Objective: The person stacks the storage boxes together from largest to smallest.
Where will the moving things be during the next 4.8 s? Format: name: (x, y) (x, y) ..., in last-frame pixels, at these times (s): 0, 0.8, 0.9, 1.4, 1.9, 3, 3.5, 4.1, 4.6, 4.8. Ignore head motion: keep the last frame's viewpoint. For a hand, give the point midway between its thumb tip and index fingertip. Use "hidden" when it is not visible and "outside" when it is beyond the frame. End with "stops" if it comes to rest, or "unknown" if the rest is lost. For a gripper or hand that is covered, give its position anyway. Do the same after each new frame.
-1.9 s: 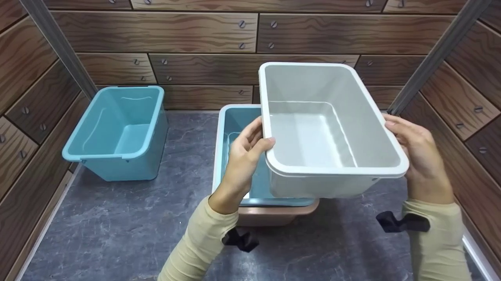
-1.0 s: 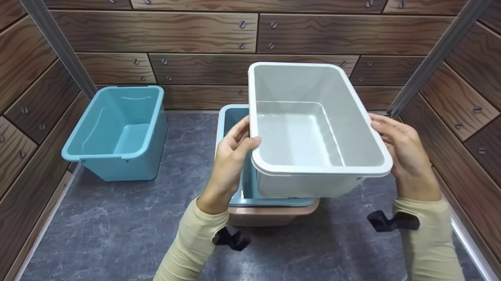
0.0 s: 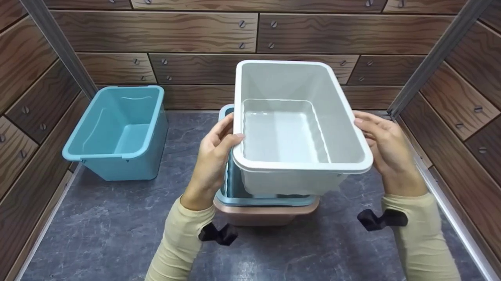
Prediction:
white plastic storage box: (294, 125) (283, 125) (282, 124) (276, 125) (273, 128) (269, 132) (269, 136) (267, 137) stops
left hand: (246, 128) (236, 125) (234, 125) (229, 127) (226, 130) (225, 137) (226, 140) (226, 142) stops
right hand: (355, 122) (343, 119) (342, 120) (336, 121) (332, 124) (325, 130) (324, 133) (321, 136) stops

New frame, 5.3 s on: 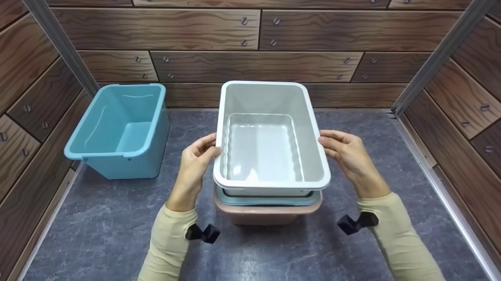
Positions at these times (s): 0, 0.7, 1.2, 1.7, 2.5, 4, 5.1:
left hand: (228, 146) (227, 146) (227, 148) (227, 149) (228, 153) (227, 157) (222, 156)
right hand: (322, 140) (321, 142) (321, 143) (319, 145) (318, 148) stops

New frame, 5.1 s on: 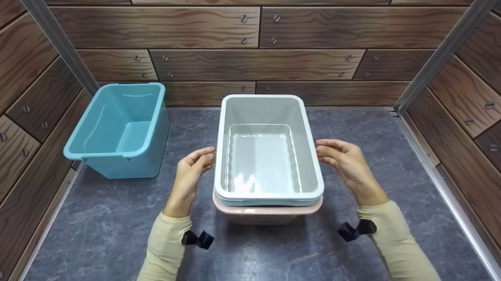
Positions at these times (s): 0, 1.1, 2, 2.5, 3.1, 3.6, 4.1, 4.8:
left hand: (221, 156) (190, 161) (162, 168) (147, 171) (122, 175) (109, 172) (94, 167) (95, 158)
right hand: (322, 149) (296, 158) (258, 177) (238, 185) (212, 202) (196, 218) (192, 221) (196, 220)

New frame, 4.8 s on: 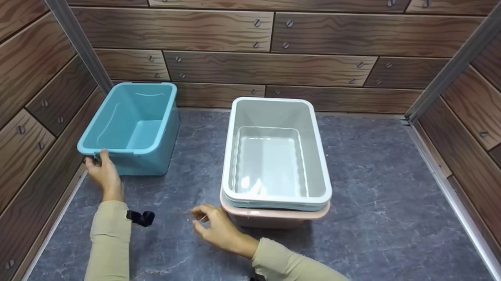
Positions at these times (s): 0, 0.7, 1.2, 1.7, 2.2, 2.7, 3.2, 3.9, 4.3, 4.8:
teal plastic storage box: (132, 127) (132, 127) (132, 127) (136, 129) (142, 131) (143, 131) (144, 132) (151, 134) stops
left hand: (107, 154) (109, 153) (112, 153) (114, 155) (126, 156) (115, 156) (120, 156) (128, 161) (126, 161) (124, 162)

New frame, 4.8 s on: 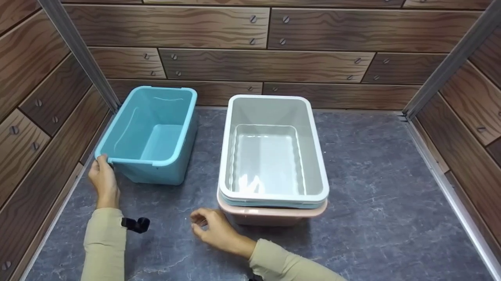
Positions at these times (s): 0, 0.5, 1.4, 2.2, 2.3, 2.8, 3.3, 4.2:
teal plastic storage box: (149, 134) (151, 134) (158, 137) (161, 138) (162, 139) (165, 140) stops
left hand: (120, 161) (121, 164) (127, 164) (132, 166) (132, 167) (135, 168) (135, 167) (134, 164)
right hand: (202, 223) (201, 223) (202, 224) (204, 220) (204, 218) (205, 204) (209, 191) (206, 176)

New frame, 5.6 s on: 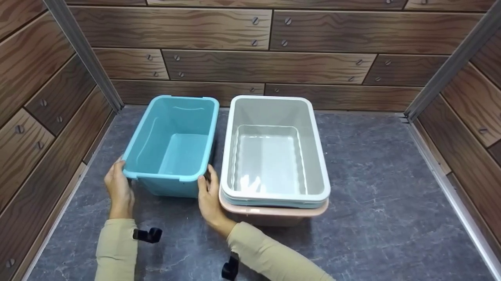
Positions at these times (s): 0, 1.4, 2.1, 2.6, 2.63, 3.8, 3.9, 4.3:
teal plastic storage box: (174, 144) (173, 145) (170, 142) (168, 140) (168, 140) (159, 137) stops
left hand: (135, 161) (135, 162) (130, 159) (128, 159) (127, 159) (116, 156) stops
right hand: (215, 172) (214, 171) (211, 169) (211, 167) (211, 167) (208, 158) (208, 156) (212, 149)

